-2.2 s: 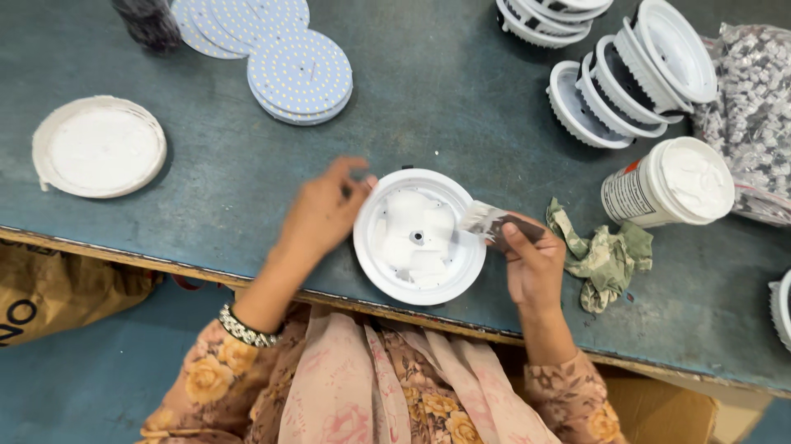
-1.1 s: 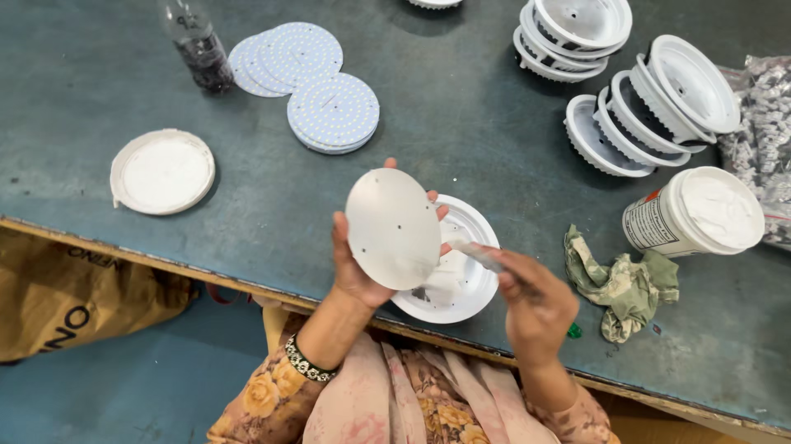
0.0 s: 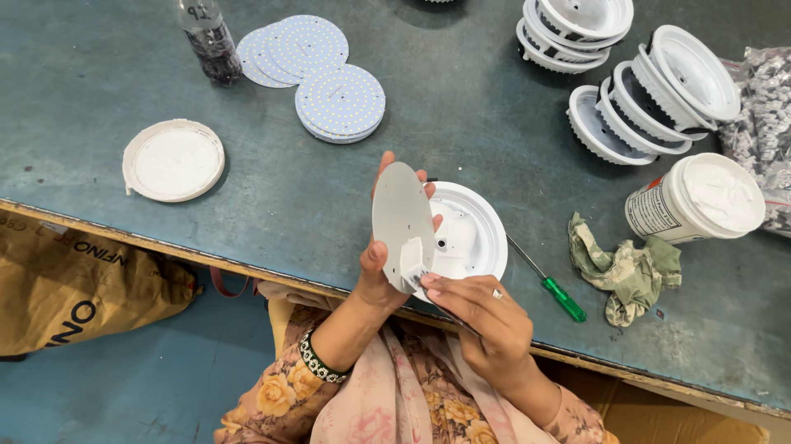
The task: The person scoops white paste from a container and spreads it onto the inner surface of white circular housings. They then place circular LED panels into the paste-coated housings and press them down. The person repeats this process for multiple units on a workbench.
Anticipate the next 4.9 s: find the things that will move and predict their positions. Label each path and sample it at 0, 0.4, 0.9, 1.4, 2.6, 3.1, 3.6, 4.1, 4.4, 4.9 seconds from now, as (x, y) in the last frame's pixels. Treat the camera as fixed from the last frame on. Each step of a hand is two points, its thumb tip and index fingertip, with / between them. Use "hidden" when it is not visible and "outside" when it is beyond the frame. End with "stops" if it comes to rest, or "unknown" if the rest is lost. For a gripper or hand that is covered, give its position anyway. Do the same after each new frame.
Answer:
round LED panel with metal back: (403, 227) (429, 257) (418, 255) (411, 242) (418, 248) (410, 238) (397, 235) (391, 233) (384, 230) (406, 241)
flat metal paste scraper: (440, 302) (480, 219) (455, 257) (461, 269) (471, 214) (442, 237) (422, 263) (429, 291) (426, 311) (434, 252)
left hand: (384, 247)/(387, 158) (410, 284)/(428, 184) (388, 259)/(419, 184) (378, 226)/(414, 180) (396, 274)/(417, 175) (398, 266)/(396, 176) (363, 254)/(386, 175) (355, 242)/(375, 175) (347, 229)/(370, 169) (369, 249)/(414, 171)
right hand: (453, 304)/(435, 288) (488, 231)/(480, 207) (457, 253)/(449, 239) (460, 271)/(449, 256) (463, 214)/(459, 193) (436, 238)/(429, 217) (418, 265)/(405, 245) (428, 293)/(408, 273) (440, 321)/(427, 303) (435, 257)/(422, 240)

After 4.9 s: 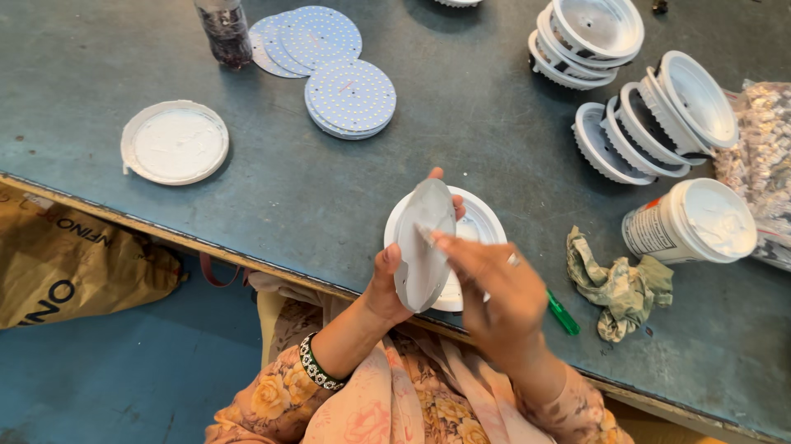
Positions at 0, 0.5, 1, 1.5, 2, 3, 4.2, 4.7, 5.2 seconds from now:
round LED panel with metal back: (425, 244) (416, 241) (416, 233) (398, 224) (416, 238) (443, 224) (449, 249) (441, 243) (452, 249)
flat metal paste scraper: (454, 257) (456, 253) (486, 258) (480, 289) (481, 269) (503, 275) (507, 226) (468, 246) (508, 226)
left hand: (391, 248)/(435, 176) (372, 237)/(427, 177) (360, 205)/(429, 175) (342, 189)/(416, 171) (371, 195)/(442, 183) (431, 230)/(423, 165) (426, 255)/(449, 186) (421, 254)/(443, 182) (441, 276)/(453, 187)
right hand: (453, 262)/(444, 243) (464, 259)/(451, 238) (488, 264)/(477, 246) (496, 296)/(475, 283) (486, 272)/(477, 261) (503, 286)/(496, 265) (497, 227)/(495, 208) (472, 257)/(464, 229) (499, 224)/(499, 208)

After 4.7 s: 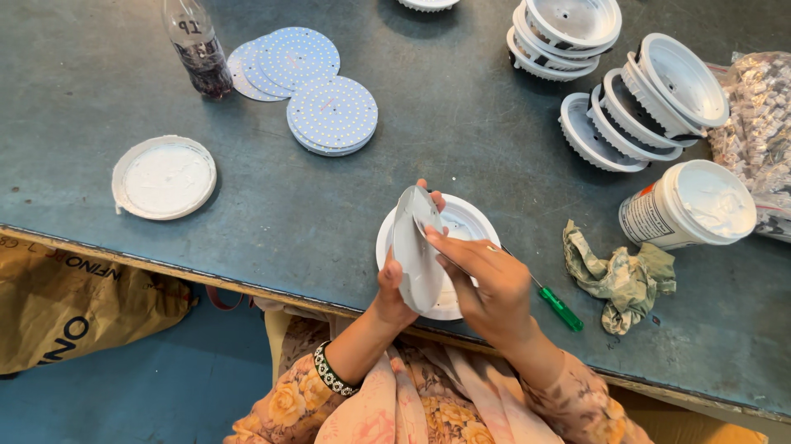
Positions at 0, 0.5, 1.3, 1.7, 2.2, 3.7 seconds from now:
round LED panel with metal back: (418, 249) (429, 254) (405, 239) (387, 236) (420, 253) (451, 251)
flat metal paste scraper: (445, 249) (484, 225) (417, 284) (417, 310) (451, 248) (569, 285)
left hand: (393, 265)/(419, 185) (414, 285)/(429, 189) (355, 244)/(405, 189) (340, 227)/(384, 190) (390, 259)/(436, 196) (452, 258)/(438, 193)
right hand: (451, 260)/(438, 233) (474, 224)/(472, 207) (430, 291)/(408, 272) (443, 318)/(417, 301) (459, 253)/(451, 236) (567, 284)/(571, 271)

